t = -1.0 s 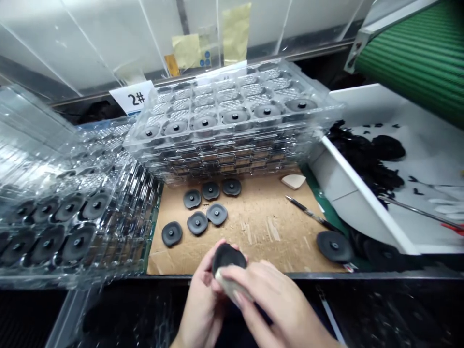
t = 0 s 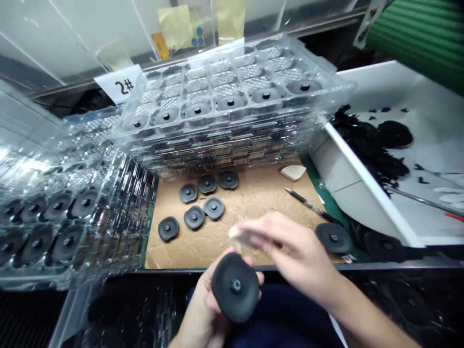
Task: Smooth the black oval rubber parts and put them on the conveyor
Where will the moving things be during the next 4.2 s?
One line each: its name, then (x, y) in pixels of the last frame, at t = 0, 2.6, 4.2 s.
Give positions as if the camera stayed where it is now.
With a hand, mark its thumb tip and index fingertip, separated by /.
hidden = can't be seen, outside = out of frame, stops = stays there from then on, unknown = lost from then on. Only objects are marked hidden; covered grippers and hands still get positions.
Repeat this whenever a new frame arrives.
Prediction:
cream triangular sponge: (241, 236) (233, 240) (215, 265)
right hand: (252, 248)/(233, 245) (246, 250)/(228, 253) (242, 263)/(220, 264)

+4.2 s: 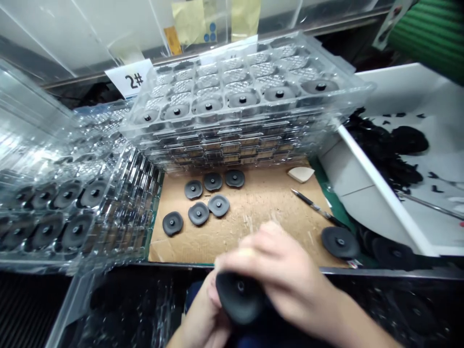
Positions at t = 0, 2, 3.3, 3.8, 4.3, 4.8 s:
cream triangular sponge: (222, 261) (262, 226) stops
black oval rubber part: hidden hidden hidden (382, 144) (255, 276) (231, 284)

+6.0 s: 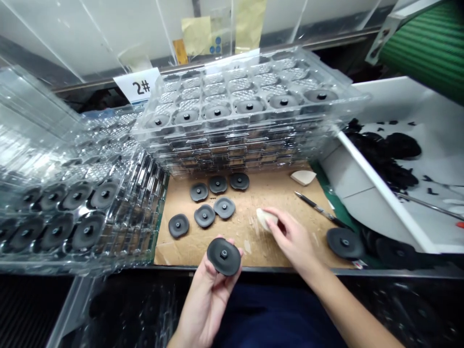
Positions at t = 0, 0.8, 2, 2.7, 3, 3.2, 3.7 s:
cream triangular sponge: (265, 219) (227, 282) (256, 245) (237, 298) (228, 313) (233, 270) (239, 226)
black oval rubber part: (224, 256) (233, 266) (252, 295) (246, 272) (241, 270) (237, 268) (229, 264)
left hand: (208, 257)/(219, 241) (240, 278)/(227, 241) (226, 281)/(258, 264) (246, 285)/(249, 251) unknown
right hand: (266, 222)/(259, 213) (248, 287)/(226, 275) (260, 241)/(245, 225) (269, 275)/(245, 269) (257, 315)/(232, 308) (237, 283)/(221, 285) (243, 238)/(230, 236)

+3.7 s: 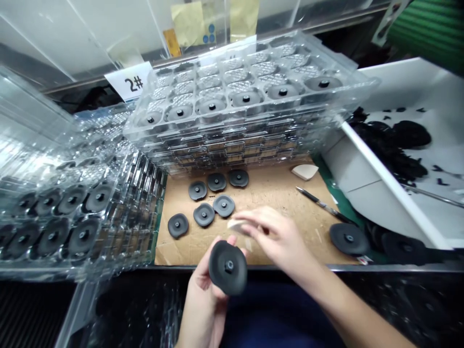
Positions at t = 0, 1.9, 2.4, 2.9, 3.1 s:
cream triangular sponge: (239, 226) (263, 265) (250, 287) (256, 313) (299, 249)
black oval rubber part: (228, 268) (243, 297) (243, 308) (235, 279) (239, 281)
left hand: (224, 290)/(222, 244) (215, 310)/(244, 260) (230, 317)/(250, 267) (224, 317)/(222, 245) (238, 313)/(228, 244)
right hand: (242, 239)/(229, 237) (281, 272)/(260, 254) (255, 283)/(234, 296) (268, 304)/(248, 299) (302, 248)/(286, 230)

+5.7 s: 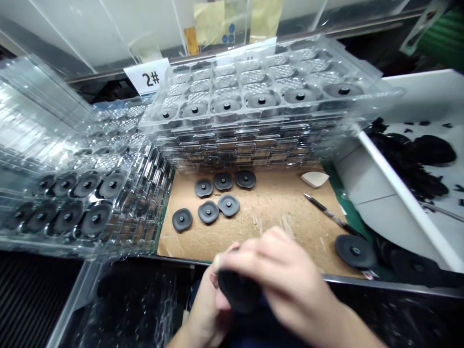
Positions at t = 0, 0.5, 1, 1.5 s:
cream triangular sponge: (219, 261) (259, 240) (261, 235) (265, 235)
black oval rubber part: (240, 286) (227, 250) (255, 257) (286, 281)
left hand: (225, 293)/(234, 243) (224, 274)/(225, 234) (219, 258)/(232, 225) (273, 310)/(234, 240)
right hand: (251, 267)/(226, 263) (258, 245)/(246, 236) (274, 233)/(263, 226) (289, 257)/(283, 239)

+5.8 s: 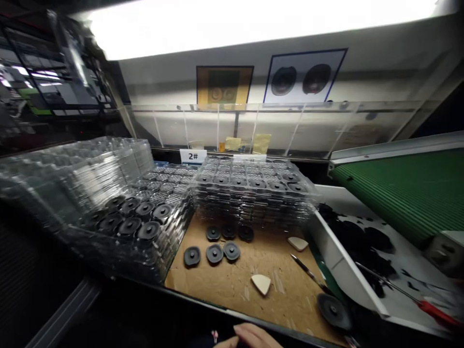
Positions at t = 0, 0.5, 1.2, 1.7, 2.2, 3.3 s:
cream triangular sponge: (261, 283) (261, 283) (250, 268) (261, 257) (256, 254) (263, 281)
black oval rubber part: hidden hidden (244, 260) (257, 265) (258, 268) (251, 268)

